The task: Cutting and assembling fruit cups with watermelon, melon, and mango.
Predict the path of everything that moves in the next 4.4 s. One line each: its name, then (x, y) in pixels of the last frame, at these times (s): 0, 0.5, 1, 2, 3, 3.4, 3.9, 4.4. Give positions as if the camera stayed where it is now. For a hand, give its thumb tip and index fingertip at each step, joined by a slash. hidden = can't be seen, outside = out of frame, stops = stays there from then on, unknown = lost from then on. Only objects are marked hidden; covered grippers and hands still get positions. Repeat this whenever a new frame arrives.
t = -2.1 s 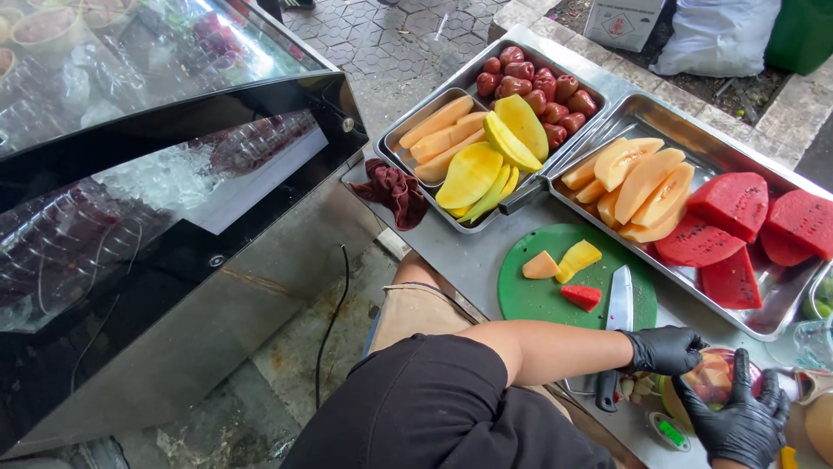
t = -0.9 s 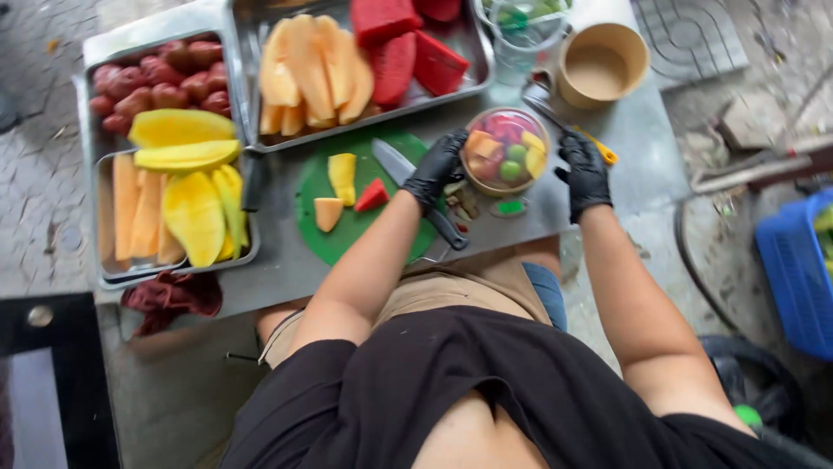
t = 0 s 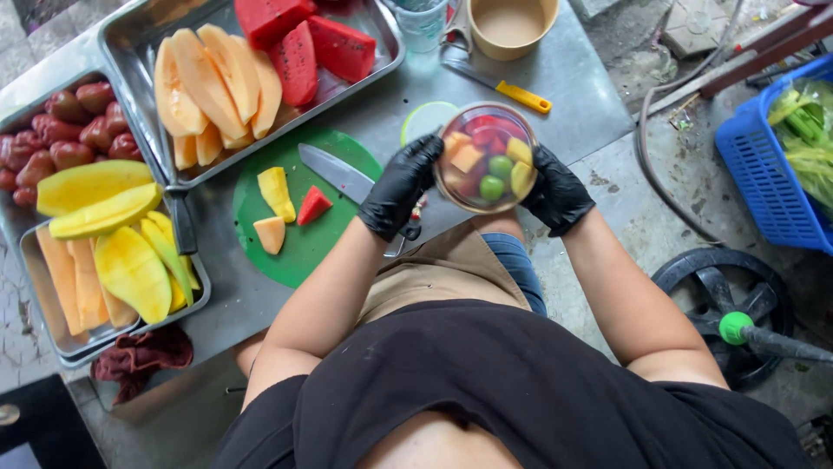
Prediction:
lidded paper cup of mixed fruit: (485, 158) (625, 65) (521, 31) (494, 23) stops
open kraft paper cup: (510, 20) (510, 20) (423, 126) (414, 134) stops
black-handled kitchen knife: (351, 182) (351, 182) (351, 182) (342, 194) (388, 214) (381, 237) (457, 187) (478, 201)
small watermelon wedge: (314, 206) (314, 206) (314, 206) (314, 206) (312, 209) (325, 203) (436, 129) (405, 117)
large watermelon slice: (342, 48) (342, 48) (342, 48) (342, 48) (342, 48) (342, 48) (342, 48) (342, 76)
left hand: (436, 142)/(447, 138) (517, 106)/(525, 78) (427, 199)/(429, 173) (292, 250)/(271, 224) (316, 227)/(294, 205) (328, 216)/(313, 180) (431, 138)/(438, 113) (331, 91)/(325, 36)
right hand: (538, 145)/(514, 134) (675, 69)/(639, 59) (565, 18)/(547, 33) (361, 236)/(344, 209) (397, 245)/(380, 208) (386, 249)/(373, 216) (462, 194)/(453, 169) (491, 221)/(479, 190)

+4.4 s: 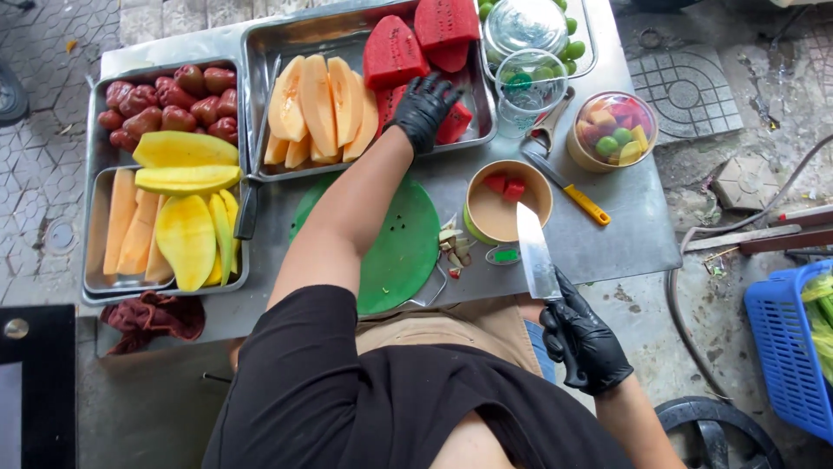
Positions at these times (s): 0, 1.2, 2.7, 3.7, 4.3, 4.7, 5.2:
black-handled kitchen knife: (544, 280) (430, 257) (410, 251) (392, 262) (375, 281) (371, 291) (387, 295)
large watermelon slice: (450, 122) (394, 227) (377, 236) (365, 249) (359, 254) (363, 254) (355, 256)
left hand: (436, 131)/(451, 86) (390, 209)/(384, 208) (370, 230)/(355, 206) (364, 279)/(342, 244) (348, 290)/(332, 270) (353, 288)/(321, 274) (359, 289)/(320, 256)
right hand: (557, 307)/(550, 271) (448, 294)/(448, 247) (431, 271)/(415, 233) (425, 293)/(401, 256) (414, 307)/(385, 270) (414, 319)/(383, 282) (420, 327)/(397, 285)

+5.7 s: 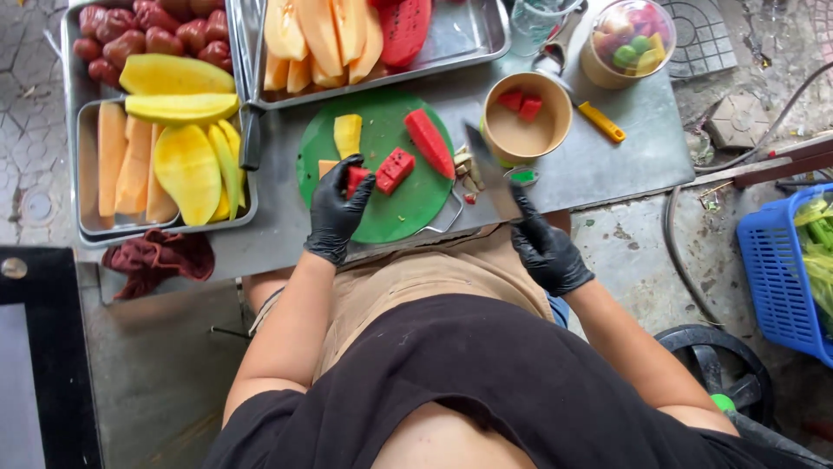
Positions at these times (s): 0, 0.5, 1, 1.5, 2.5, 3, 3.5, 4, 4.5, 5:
black-handled kitchen knife: (501, 189) (696, 153) (519, 179) (513, 178) (583, 149) (554, 130) (573, 153) (545, 162) (487, 164) (410, 189)
large watermelon slice: (394, 171) (394, 171) (394, 171) (381, 156) (525, 91) (515, 88) (517, 77) stops
tapered watermelon strip: (429, 142) (429, 142) (429, 142) (429, 142) (429, 142) (429, 142) (430, 147) (405, 120) (379, 109) (379, 109)
bunch of watermelon cubes: (355, 180) (513, 117) (503, 108) stops
small cantaloupe piece: (327, 169) (327, 169) (327, 169) (327, 169) (327, 169) (327, 169) (327, 169) (327, 169) (328, 168) (373, 175)
left hand: (384, 179)/(369, 157) (499, 137)/(529, 110) (416, 161)/(392, 114) (398, 159)/(381, 135) (509, 102)/(510, 78) (508, 99)/(511, 74) (414, 142)/(437, 117) (398, 141)/(400, 115) (344, 184)/(318, 158) (375, 195)/(350, 175)
right hand: (515, 236)/(519, 187) (652, 207)/(719, 173) (532, 228)/(540, 177) (528, 231)/(534, 181) (587, 188)/(602, 138) (560, 177)/(573, 124) (574, 207)/(591, 153) (559, 217)/(565, 158) (509, 214)/(504, 159) (450, 220)/(419, 183)

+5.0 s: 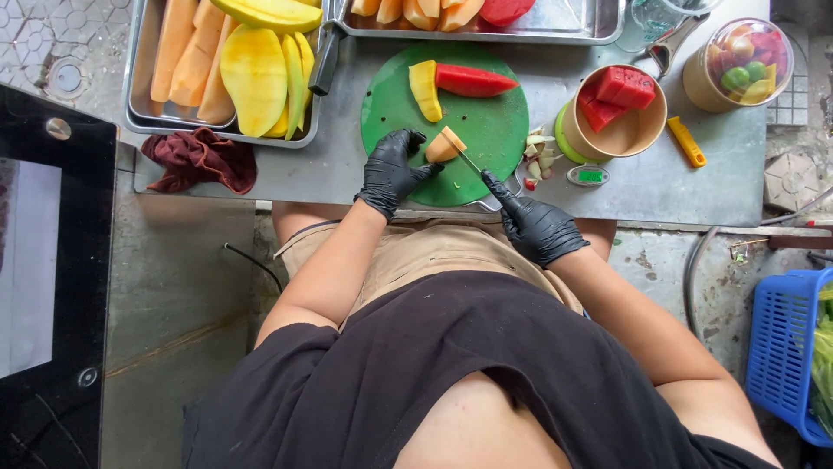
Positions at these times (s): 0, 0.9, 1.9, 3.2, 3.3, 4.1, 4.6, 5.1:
black-handled kitchen knife: (479, 172) (494, 200) (615, 151) (528, 148) (525, 149) (518, 169) (506, 156) (492, 160)
small cantaloupe piece: (444, 146) (458, 155) (576, 110) (596, 103) stops
long cantaloupe slice: (173, 48) (173, 48) (173, 48) (189, 37) (187, 32) (459, 155) stops
left hand: (440, 166)/(421, 138) (451, 170)/(465, 132) (577, 128)/(582, 94) (202, 65)/(181, 76) (197, 61)/(180, 73) (435, 170)/(426, 174) stops
right hand: (508, 216)/(491, 169) (506, 218)/(504, 177) (610, 199)/(633, 147) (539, 203)/(543, 146) (537, 204)/(541, 147) (532, 210)/(529, 168) (526, 199)/(518, 152) (518, 201)/(508, 155)

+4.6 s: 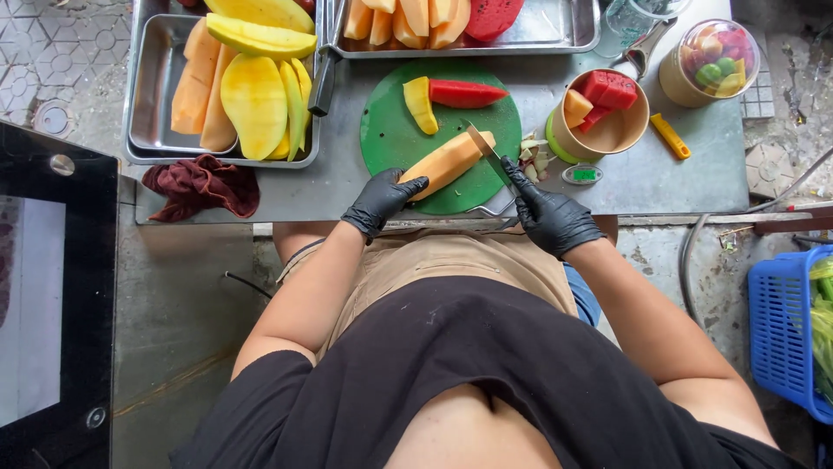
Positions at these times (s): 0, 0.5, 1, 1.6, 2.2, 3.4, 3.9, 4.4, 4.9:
black-handled kitchen knife: (496, 164) (482, 169) (550, 177) (670, 169) (738, 174) (502, 129) hidden hidden hidden
bunch of cantaloupe chunks: hidden hidden (476, 151) (567, 123) (589, 109) (359, 185) (328, 252) (311, 302) (300, 297)
left hand: (425, 179)/(419, 185) (425, 181)/(417, 185) (457, 174)/(448, 121) (561, 143)/(568, 112) (587, 137)/(589, 99) (388, 191)/(372, 158) (357, 257)/(328, 221) (342, 302)/(300, 263) (314, 330)/(243, 302)
right hand: (520, 204)/(507, 159) (511, 206)/(497, 163) (548, 215)/(553, 168) (608, 230)/(637, 184) (648, 234)/(683, 191) (524, 158)/(519, 141) unknown

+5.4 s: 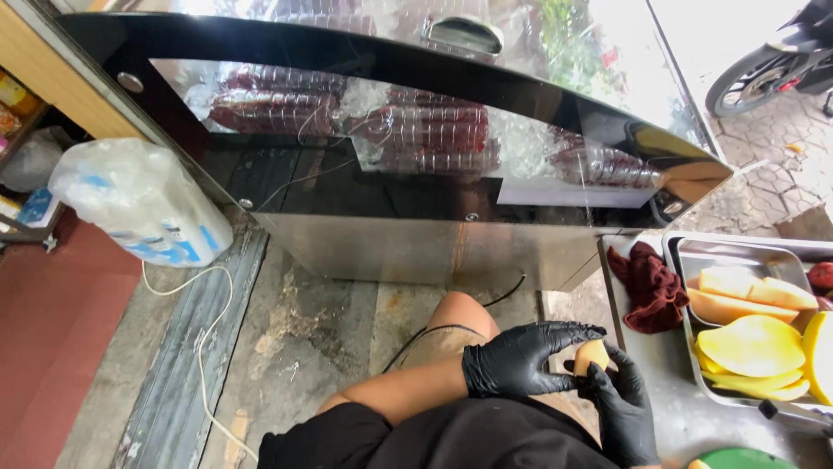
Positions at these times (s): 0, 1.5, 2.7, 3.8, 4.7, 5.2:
bunch of cantaloupe chunks: (591, 356) (618, 391) outside outside outside outside
left hand: (580, 386)/(601, 330) (605, 416)/(647, 371) outside outside outside outside
right hand: (595, 370)/(601, 346) (608, 410)/(627, 389) outside outside outside outside

